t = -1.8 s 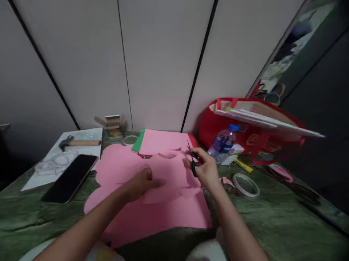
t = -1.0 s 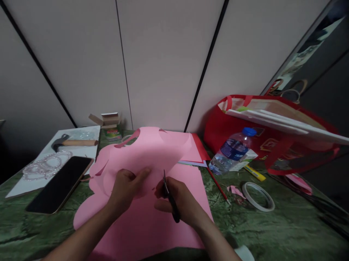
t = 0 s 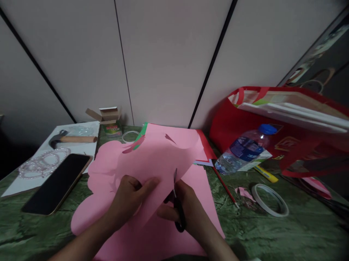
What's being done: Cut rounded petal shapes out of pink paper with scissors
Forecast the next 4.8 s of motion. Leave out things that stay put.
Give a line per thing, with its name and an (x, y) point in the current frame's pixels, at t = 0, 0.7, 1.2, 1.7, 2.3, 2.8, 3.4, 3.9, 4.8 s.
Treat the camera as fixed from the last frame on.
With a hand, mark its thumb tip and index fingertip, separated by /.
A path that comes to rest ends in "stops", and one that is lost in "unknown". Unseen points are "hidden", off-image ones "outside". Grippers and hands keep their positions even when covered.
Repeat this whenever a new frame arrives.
left hand: (156, 179)/(137, 199) (159, 183)/(145, 206) (160, 185)/(146, 210) (161, 187)/(144, 210) unknown
right hand: (154, 215)/(161, 188) (164, 207)/(164, 196) (161, 201)/(163, 193) (164, 203)/(165, 189) (160, 200)/(165, 194) (161, 208)/(167, 195) (161, 205)/(165, 194) (160, 204)/(165, 196) (161, 202)/(163, 196)

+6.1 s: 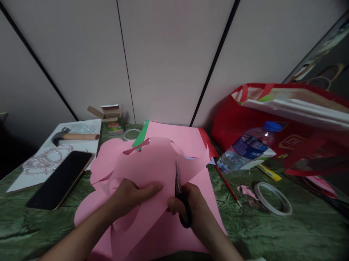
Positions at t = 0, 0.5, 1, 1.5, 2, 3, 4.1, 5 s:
pink paper piece with curved cutouts: (152, 170) (152, 171) (152, 171) (153, 171) (153, 171) (152, 169) (160, 147) (152, 164)
left hand: (159, 183)/(154, 191) (158, 178)/(152, 187) (158, 180)/(153, 185) (159, 182)/(152, 185) (158, 181)/(152, 186) (156, 180)/(151, 186) (142, 157)/(150, 153) (157, 185)/(161, 195)
right hand: (163, 200)/(171, 200) (163, 201)/(172, 200) (166, 207)/(171, 197) (169, 202)/(166, 167) (164, 202)/(169, 185) (168, 203)/(171, 191) (173, 186)/(175, 188) (165, 190)/(173, 187)

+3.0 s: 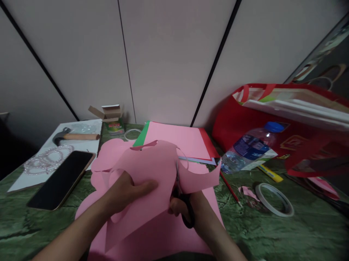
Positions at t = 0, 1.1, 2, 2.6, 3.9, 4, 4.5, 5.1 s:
black-handled scissors: (181, 196) (185, 192) (181, 191) (181, 191) (184, 185) (185, 186) (188, 186) (188, 185)
pink paper piece with curved cutouts: (153, 170) (160, 147) (153, 164) (159, 165) (158, 161) (159, 161) (157, 167) (158, 166)
left hand: (156, 180)/(152, 186) (143, 157)/(151, 153) (158, 185)/(162, 195) (158, 169)/(159, 174) (159, 171)/(161, 180) (160, 173)/(162, 185) (164, 179)/(155, 203) (164, 181)/(152, 205)
right hand: (169, 204)/(172, 191) (174, 187)/(176, 188) (166, 190)/(174, 188) (170, 202)/(173, 201) (178, 184)/(175, 183) (176, 186)/(174, 184) (175, 185)/(176, 187) (175, 184)/(179, 187)

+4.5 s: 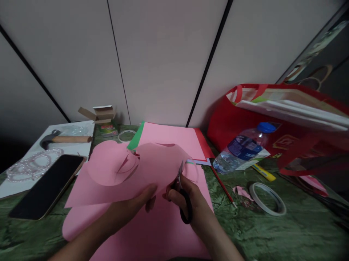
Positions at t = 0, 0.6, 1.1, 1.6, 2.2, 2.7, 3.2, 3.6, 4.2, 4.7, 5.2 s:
left hand: (156, 183)/(146, 209) (157, 186)/(144, 211) (157, 185)/(143, 211) (155, 186)/(142, 210) (155, 186)/(141, 210) (157, 187)/(141, 211) (155, 186)/(142, 211) (156, 187)/(141, 211) (156, 187)/(141, 212) (153, 187)/(139, 210) (151, 185)/(137, 206)
right hand: (167, 190)/(169, 191) (167, 189)/(172, 192) (166, 189)/(173, 191) (165, 190)/(172, 192) (165, 190)/(171, 191) (164, 198)/(172, 193) stops

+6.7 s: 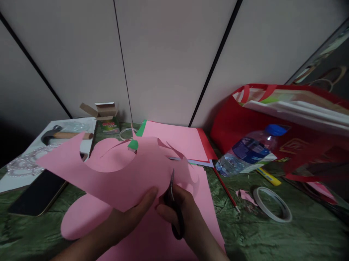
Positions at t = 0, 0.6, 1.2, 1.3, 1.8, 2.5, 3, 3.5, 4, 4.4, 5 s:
pink paper piece with curved cutouts: (137, 178) (138, 178) (138, 177) (138, 177) (138, 172) (137, 168) (132, 176) (134, 175) stops
left hand: (152, 186)/(151, 179) (151, 188)/(149, 183) (153, 187)/(148, 177) (153, 187)/(147, 176) (150, 185)/(149, 180) (150, 180)/(151, 184) (147, 186)/(145, 191) (152, 189)/(153, 186) (152, 188)/(154, 189) (152, 189)/(151, 183) (152, 190)/(151, 190)

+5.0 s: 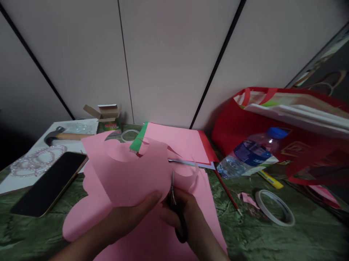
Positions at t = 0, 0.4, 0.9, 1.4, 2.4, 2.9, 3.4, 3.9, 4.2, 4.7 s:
pink paper piece with curved cutouts: (139, 175) (140, 174) (141, 172) (142, 170) (144, 169) (147, 170) (146, 171) (147, 170) stops
left hand: (154, 191)/(153, 191) (154, 189)/(157, 191) (155, 187)/(155, 188) (153, 186)/(153, 184) (156, 191)/(158, 194) (160, 193)/(162, 199) (160, 192)/(161, 191) (159, 192)/(160, 196) (157, 191)/(158, 195) (155, 189)/(156, 188)

